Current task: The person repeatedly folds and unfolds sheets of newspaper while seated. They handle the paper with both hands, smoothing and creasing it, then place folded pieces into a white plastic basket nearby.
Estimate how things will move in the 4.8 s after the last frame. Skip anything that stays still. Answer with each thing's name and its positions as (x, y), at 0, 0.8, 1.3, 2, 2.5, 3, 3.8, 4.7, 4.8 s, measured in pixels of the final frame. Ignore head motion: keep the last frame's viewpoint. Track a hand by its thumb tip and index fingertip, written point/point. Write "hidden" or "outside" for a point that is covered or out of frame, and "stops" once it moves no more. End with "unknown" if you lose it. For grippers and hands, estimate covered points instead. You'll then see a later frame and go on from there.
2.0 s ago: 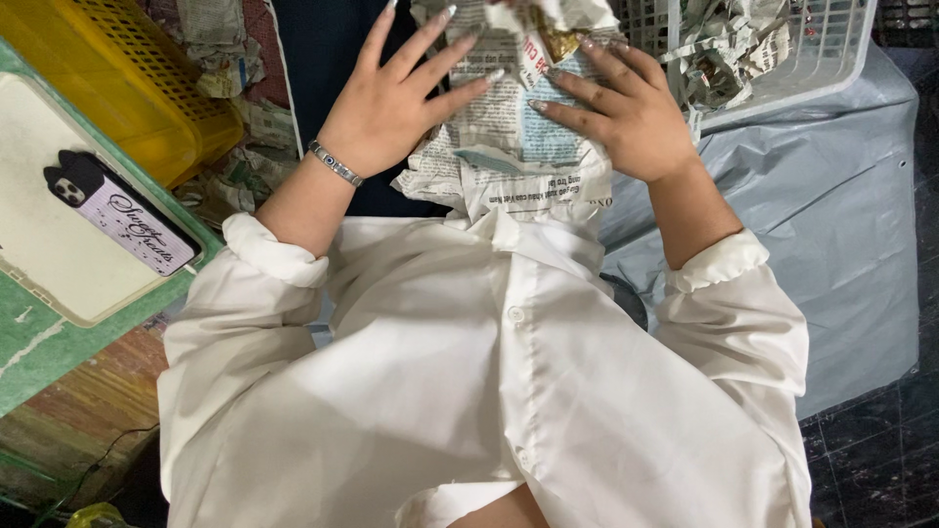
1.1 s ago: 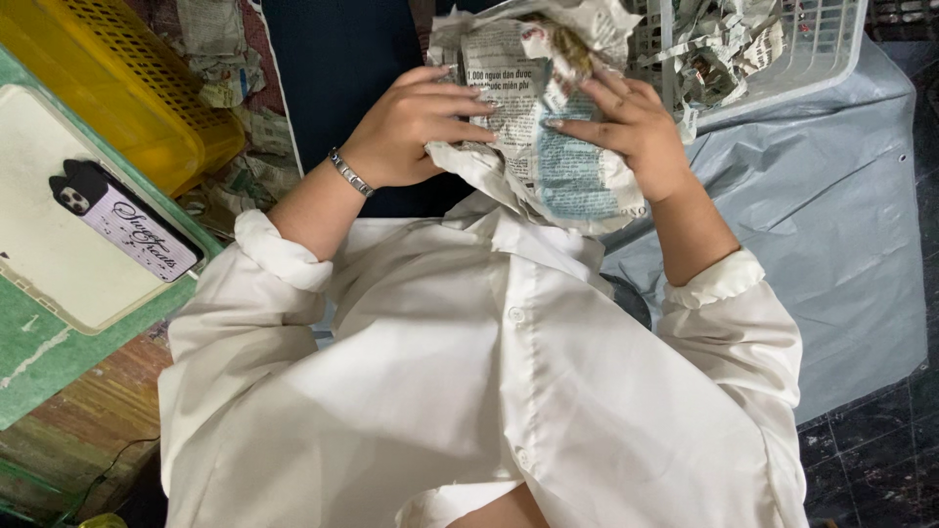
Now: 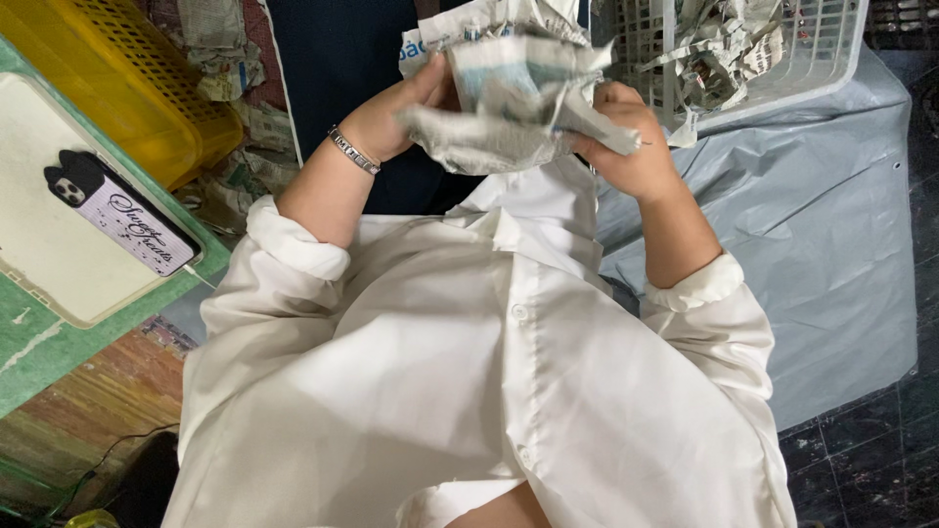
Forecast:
bunch of newspaper sheets: (511, 91) (477, 86) (499, 66) (511, 52) (506, 64) (520, 72) (512, 39) (540, 113) (498, 148)
left hand: (436, 62)/(497, 42) (356, 57)/outside (545, 129)/(542, 46) (534, 116)/(515, 31) (515, 86)/(493, 15) (503, 57)/outside (498, 55)/outside (500, 96)/(456, 17) (489, 86)/(449, 11)
right hand: (566, 145)/(571, 135) (551, 78)/(566, 26) (588, 50)/(582, 38) (534, 80)/(526, 30) (542, 57)/outside (578, 46)/outside (487, 141)/(515, 87) (555, 187)/(574, 184) (525, 202)/(508, 200)

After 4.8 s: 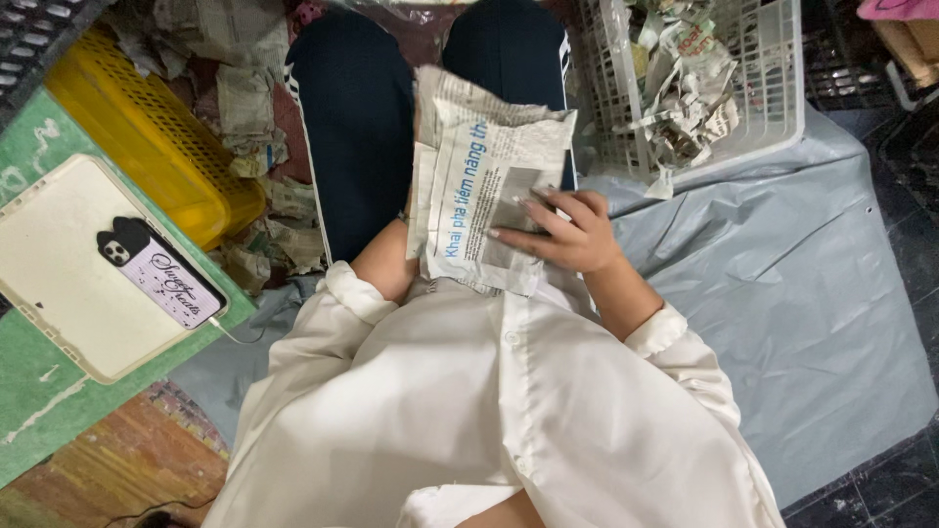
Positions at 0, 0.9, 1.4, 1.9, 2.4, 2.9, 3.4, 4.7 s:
bunch of newspaper sheets: (489, 183) (520, 135) (514, 124) (513, 125) (514, 125) (523, 127) (535, 104) (518, 144)
left hand: (479, 136)/(444, 79) (485, 171)/(476, 176) (482, 134)/(454, 106) (531, 163)/(526, 105) (524, 139)/(502, 82) (529, 147)/(509, 88) (513, 136)/(490, 89) (478, 174)/(507, 145)
right hand: (514, 226)/(499, 223) (563, 167)/(563, 154) (552, 120)/(579, 95) (536, 144)/(542, 106) (534, 118)/(530, 77) (593, 127)/(583, 117) (549, 144)/(553, 124) (553, 183)/(534, 166)

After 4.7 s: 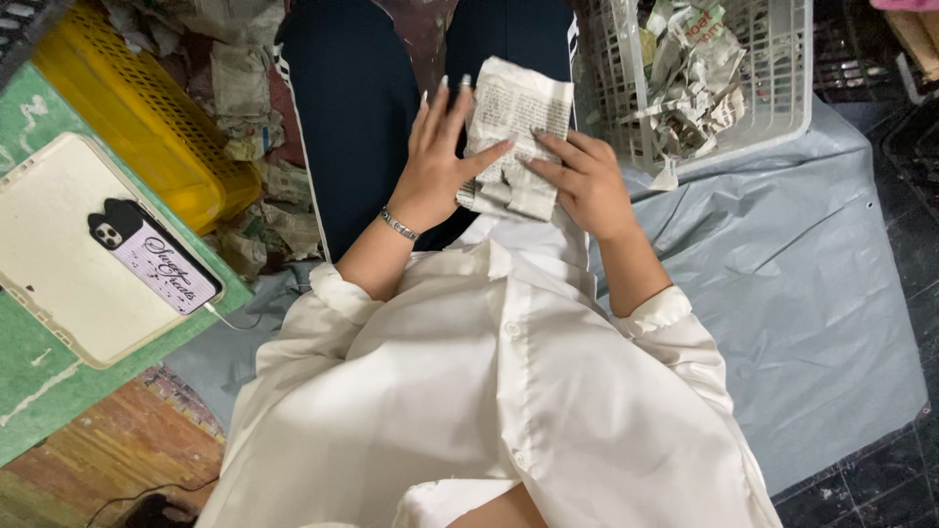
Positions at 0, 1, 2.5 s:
bunch of newspaper sheets: (516, 139) (523, 108) (526, 139)
left hand: (476, 170)/(506, 141) (543, 130)/(544, 76) (526, 151)/(486, 43)
right hand: (553, 180)/(533, 163) (555, 120)/(564, 79) (557, 158)/(562, 130)

